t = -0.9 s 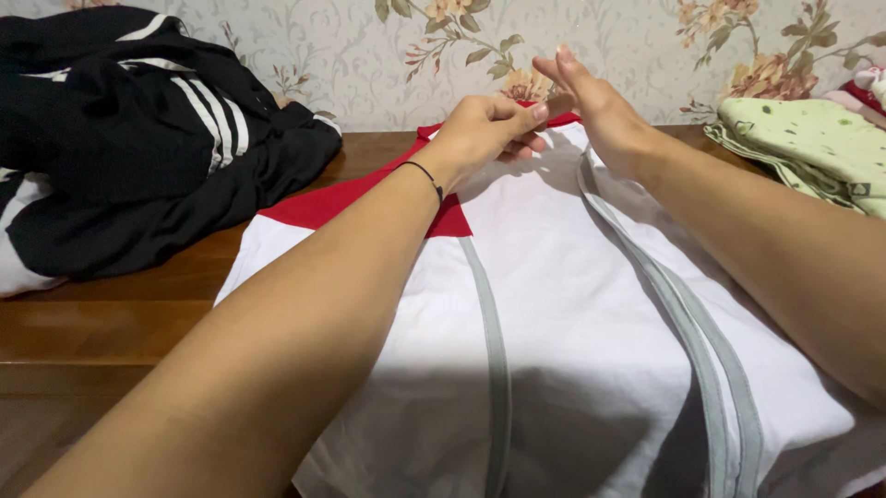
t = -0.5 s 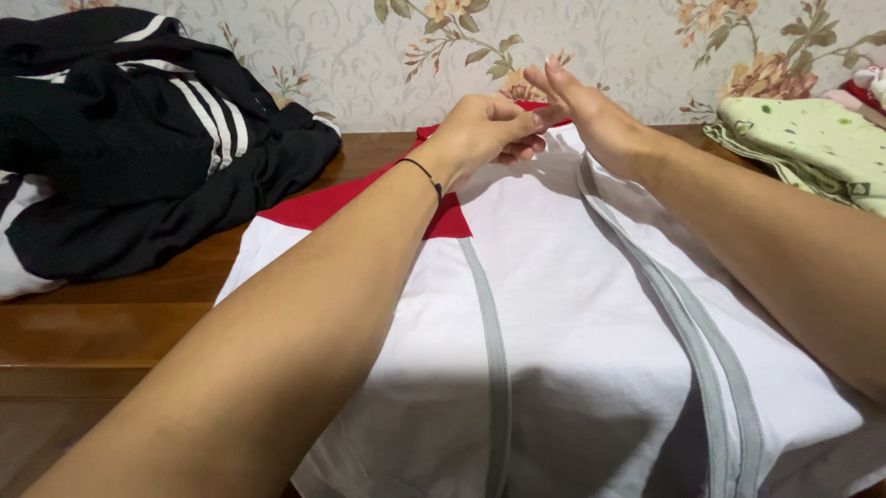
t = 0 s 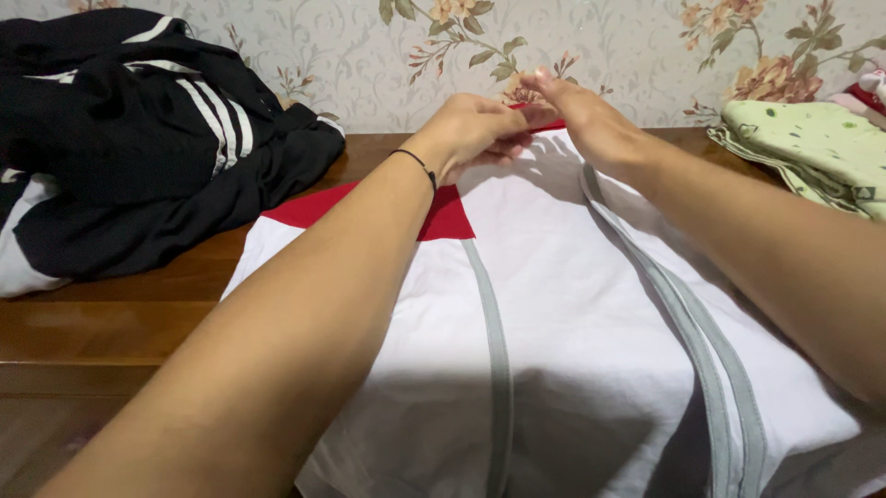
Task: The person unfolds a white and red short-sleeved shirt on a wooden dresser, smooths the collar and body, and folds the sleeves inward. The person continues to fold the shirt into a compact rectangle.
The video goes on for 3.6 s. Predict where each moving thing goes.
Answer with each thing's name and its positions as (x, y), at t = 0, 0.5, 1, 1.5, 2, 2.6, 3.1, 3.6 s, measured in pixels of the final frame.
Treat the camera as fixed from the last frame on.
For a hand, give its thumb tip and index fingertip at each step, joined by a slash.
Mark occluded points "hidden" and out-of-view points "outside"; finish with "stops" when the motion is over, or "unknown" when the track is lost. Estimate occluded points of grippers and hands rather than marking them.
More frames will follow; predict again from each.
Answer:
left hand: (530, 112)/(524, 131) (521, 111)/(530, 133) (532, 116)/(520, 138) (535, 108)/(533, 140) (532, 114)/(531, 140) (536, 103)/(539, 128) (535, 114)/(537, 136) (521, 43)/(527, 112)
right hand: (548, 68)/(521, 82) (543, 64)/(513, 59) (535, 73)/(516, 67) (530, 65)/(497, 44) (522, 65)/(490, 58) (533, 50)/(512, 30) (525, 75)/(504, 73) (524, 103)/(520, 130)

